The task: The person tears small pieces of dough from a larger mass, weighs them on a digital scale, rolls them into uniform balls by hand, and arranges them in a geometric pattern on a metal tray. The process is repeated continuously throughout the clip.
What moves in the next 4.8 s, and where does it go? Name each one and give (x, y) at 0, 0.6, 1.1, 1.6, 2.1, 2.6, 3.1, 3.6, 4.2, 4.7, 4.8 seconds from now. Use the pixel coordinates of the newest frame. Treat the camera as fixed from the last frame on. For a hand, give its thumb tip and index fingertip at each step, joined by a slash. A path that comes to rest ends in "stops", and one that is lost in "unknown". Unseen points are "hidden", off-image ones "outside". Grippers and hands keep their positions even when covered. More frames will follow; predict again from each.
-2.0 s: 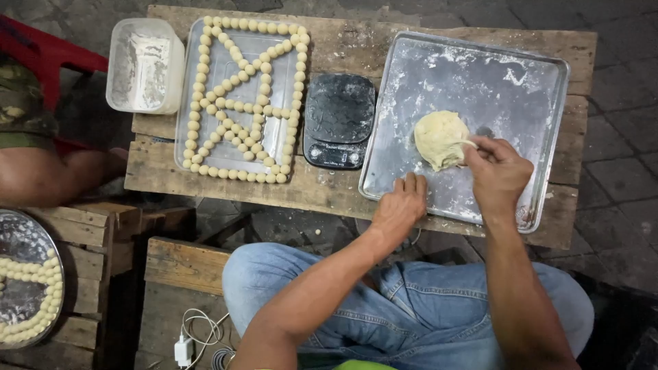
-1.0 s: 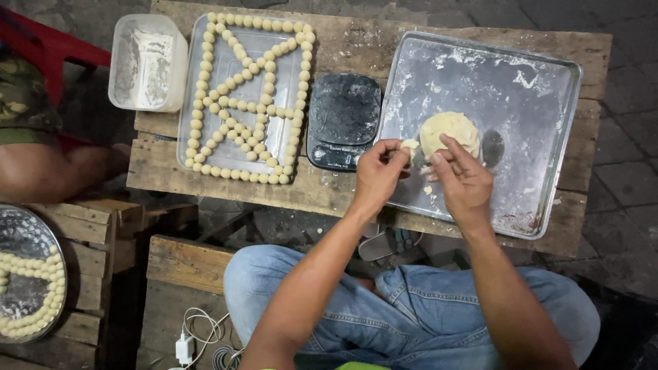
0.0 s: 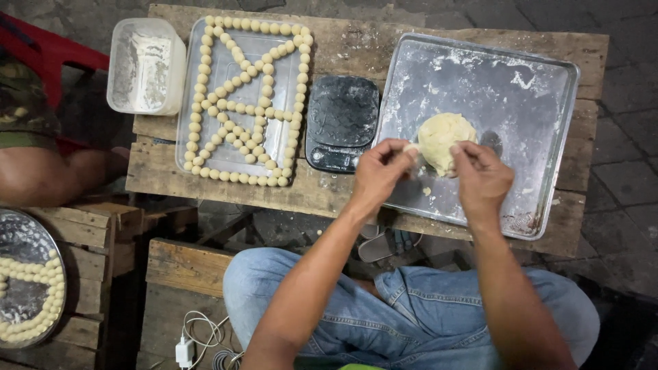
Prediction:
small dough piece: (411, 149) (346, 110) (340, 122) (340, 122) (342, 115) (344, 112) (413, 153) (428, 152) (420, 153) (430, 156) (432, 155)
left hand: (418, 155)/(416, 150) (344, 110)/(336, 104) (359, 121)/(344, 79) (500, 257)/(510, 231) (331, 127)/(354, 32) (344, 122)/(331, 106) (409, 163)/(411, 151) (428, 159)/(425, 149) (422, 153)/(419, 144) (422, 152)/(425, 146) (423, 154)/(425, 150)
right hand: (454, 150)/(456, 144) (461, 146)/(466, 141) (472, 147)/(475, 139) (474, 150)/(477, 137) (469, 153)/(471, 144) (469, 147)/(474, 140) (428, 156)/(431, 143) (438, 156)/(445, 144) (423, 160)/(426, 152) (435, 158)/(437, 149) (435, 160)/(440, 147)

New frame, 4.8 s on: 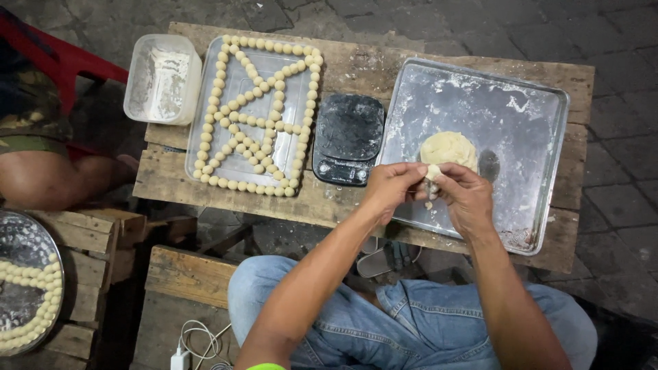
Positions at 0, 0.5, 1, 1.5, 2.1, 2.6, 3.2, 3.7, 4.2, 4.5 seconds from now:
small dough piece: (433, 172) (425, 167) (434, 175) hidden hidden hidden (286, 187) (262, 173) hidden hidden
left hand: (425, 170)/(426, 167) (430, 166)/(427, 160) (427, 171)/(427, 168) (427, 180)/(434, 166) (397, 249)/(400, 219) (404, 275)/(399, 209) (299, 184)/(306, 179) (265, 177)/(263, 170) (268, 178)/(262, 174) (269, 178)/(252, 172)
right hand: (436, 176)/(440, 164) (426, 178)/(435, 165) (441, 178)/(447, 168) (437, 184)/(442, 158) (401, 250)/(411, 193) (371, 263)/(383, 212) (469, 252)/(487, 218) (479, 231)/(487, 216) (475, 229)/(482, 217) (473, 229)/(486, 213)

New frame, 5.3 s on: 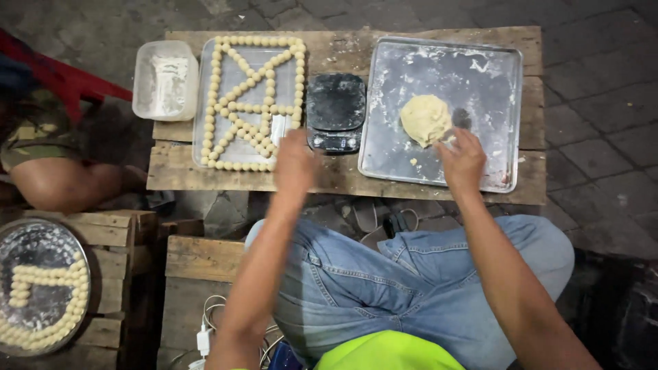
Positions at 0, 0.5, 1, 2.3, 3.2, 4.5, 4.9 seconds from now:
small dough piece: hidden hidden (436, 148) (337, 104) stops
left hand: (316, 155)/(307, 136) (387, 169)/(384, 161) (388, 169)/(385, 162) (337, 108)/(332, 106) (389, 189)/(381, 185) (332, 118)/(325, 112) (338, 115)/(331, 114)
right hand: (435, 146)/(454, 129) (439, 135)/(445, 127) (434, 153)/(441, 144) (445, 171)/(439, 164) (439, 170)/(441, 165) (433, 171)/(434, 166) (429, 172)/(431, 167)

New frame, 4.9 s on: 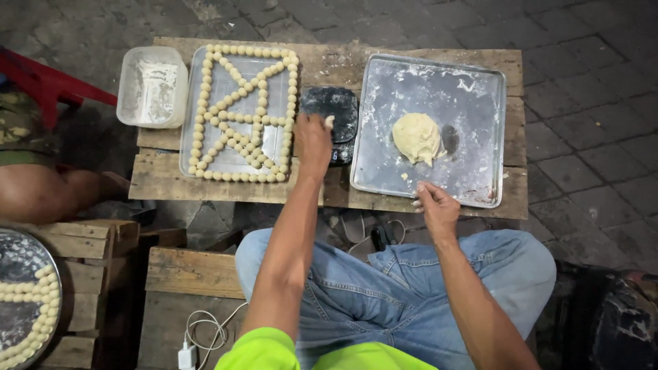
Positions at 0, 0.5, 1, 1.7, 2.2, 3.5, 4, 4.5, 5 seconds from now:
small dough piece: (329, 121) (398, 195) (406, 196) (417, 194) (412, 186) (407, 180) (406, 179) hidden hidden
left hand: (331, 129)/(324, 128) (401, 201)/(401, 192) (405, 200)/(404, 191) (408, 191)/(411, 188) (409, 187)/(411, 183) (404, 178)/(404, 176) (406, 181)/(403, 172) (397, 175)/(406, 169) (380, 153)/(404, 157)
right hand: (420, 188)/(421, 182) (407, 200)/(406, 193) (416, 199)/(414, 195) (423, 196)/(424, 185) (411, 188)/(418, 185) (404, 184)/(412, 178) (406, 186)/(412, 177) (389, 182)/(393, 165) (359, 202)/(369, 157)

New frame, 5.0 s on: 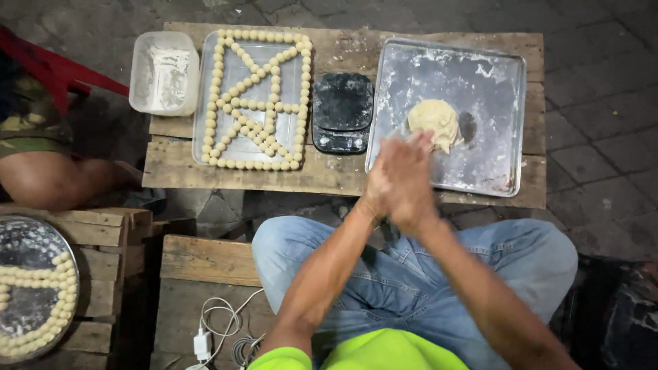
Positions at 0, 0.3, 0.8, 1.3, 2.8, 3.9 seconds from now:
left hand: (398, 134)/(422, 138) (397, 132)/(419, 131) (407, 166)/(414, 167) (281, 147)/(278, 135) (266, 156)/(262, 152) (235, 145)/(245, 131)
right hand: (376, 184)/(386, 138) (371, 182)/(370, 138) (400, 156)/(413, 120) (462, 182)/(473, 160) (454, 176)/(454, 166) (483, 122)/(481, 116)

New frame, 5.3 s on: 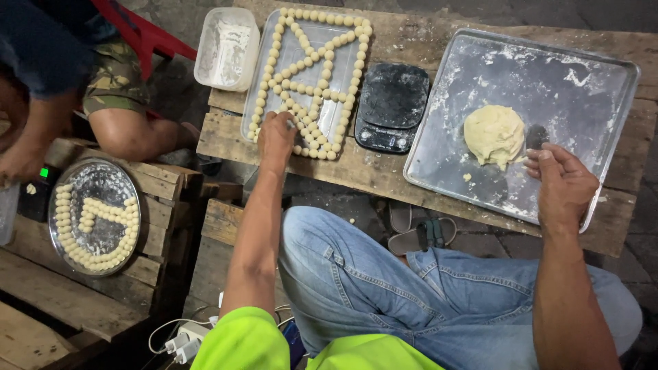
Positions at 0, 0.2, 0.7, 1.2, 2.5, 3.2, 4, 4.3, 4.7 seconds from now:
small dough piece: hidden hidden hidden hidden hidden (514, 142) (504, 138) (461, 129) (417, 90)
left hand: (293, 129)/(291, 120) (293, 129)/(289, 120) (293, 128)/(289, 117) (284, 126)/(285, 109) (465, 206)/(467, 182) (457, 186)/(470, 171) (464, 184)/(466, 172) (466, 137)/(461, 115) (417, 91)/(421, 87)
right hand: (544, 150)/(543, 144) (543, 150)/(543, 145) (542, 150)/(543, 143) (539, 150)/(541, 144) (505, 154)/(528, 132) (509, 146)/(515, 133) (500, 142)/(507, 131) (475, 141)/(474, 126) (500, 120)/(505, 107)

